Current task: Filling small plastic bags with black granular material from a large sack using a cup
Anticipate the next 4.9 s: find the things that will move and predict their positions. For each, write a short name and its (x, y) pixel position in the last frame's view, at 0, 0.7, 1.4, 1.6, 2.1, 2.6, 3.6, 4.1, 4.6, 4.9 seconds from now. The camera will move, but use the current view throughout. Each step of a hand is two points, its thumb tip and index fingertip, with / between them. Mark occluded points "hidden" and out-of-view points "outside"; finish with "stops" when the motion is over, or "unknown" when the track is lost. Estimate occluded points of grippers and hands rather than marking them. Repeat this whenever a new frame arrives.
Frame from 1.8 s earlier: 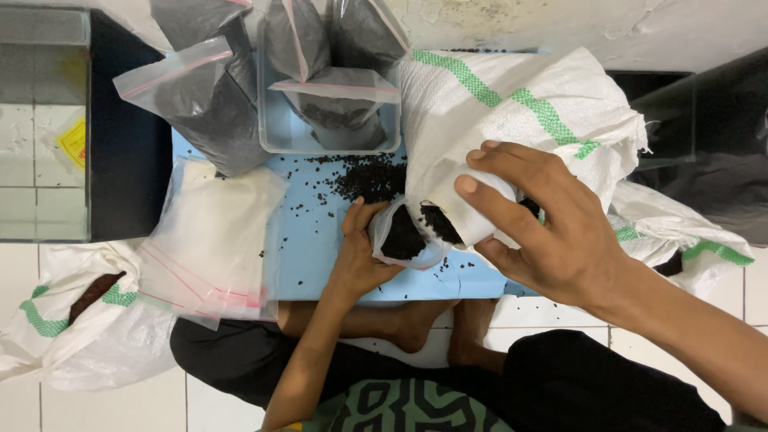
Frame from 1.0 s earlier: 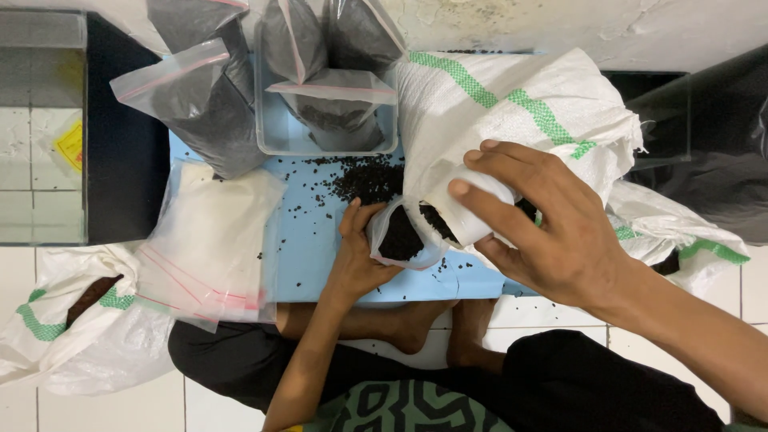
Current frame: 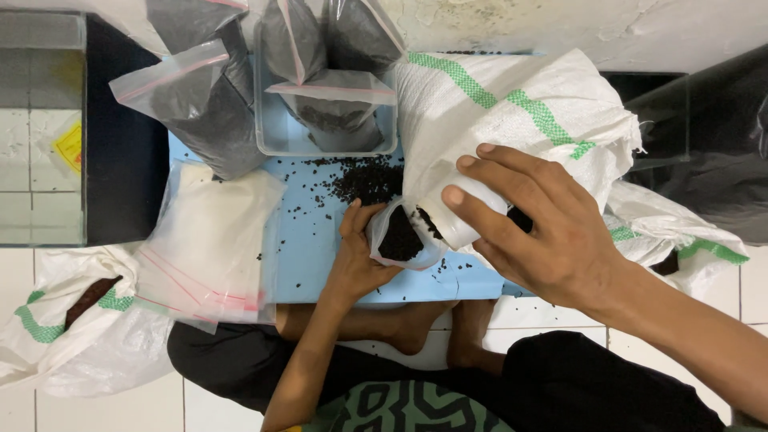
white plastic cup: (461, 210) (454, 213) (456, 210) (454, 212) (453, 213) (450, 215) (452, 220) (459, 217) (554, 207) hidden
left hand: (409, 259)/(381, 209) (409, 260)/(382, 210) (409, 257)/(375, 211) (410, 258)/(384, 211) (406, 256)/(380, 210) (407, 263)/(383, 210) (407, 262)/(382, 208) (408, 261)/(370, 198) (404, 261)/(390, 214) (407, 263)/(372, 202)
right hand: (473, 222)/(454, 192) (468, 217)/(444, 198) (460, 206)/(437, 201) (460, 206)/(437, 198) (463, 216)/(441, 199) (457, 203)/(430, 207) (448, 219)/(419, 233) (445, 235)/(416, 237) (575, 251)/(546, 172) (548, 172)/(530, 145)

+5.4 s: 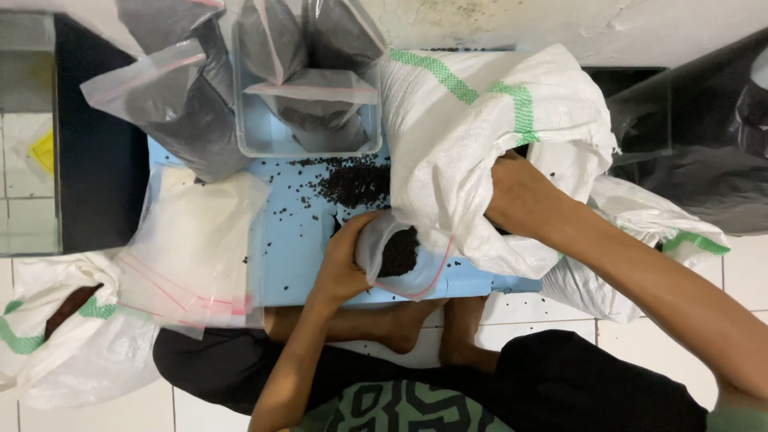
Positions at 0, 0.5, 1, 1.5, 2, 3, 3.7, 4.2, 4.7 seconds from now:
white plastic cup: hidden hidden hidden (614, 207) (480, 188) (443, 199) (462, 192) (466, 195) (450, 185)
small open zip bag of black granules: (400, 253) (401, 249) (395, 241) (376, 237) (391, 234) (389, 237) (372, 237) (371, 239) (389, 228)
left hand: (396, 260)/(378, 211) (391, 263)/(381, 211) (388, 259)/(373, 208) (394, 267)/(359, 208) (390, 257)/(366, 205) (390, 257)/(366, 206) (405, 261)/(364, 208) (386, 244)/(365, 202) (395, 253)/(370, 192)
right hand: (497, 181)/(491, 171) (494, 213)/(472, 184) (499, 227)/(473, 176) (628, 250)/(577, 196) (469, 219)/(479, 164) (442, 186)/(415, 193) (460, 224)/(468, 150) (458, 227)/(475, 154) (466, 215)/(444, 164)

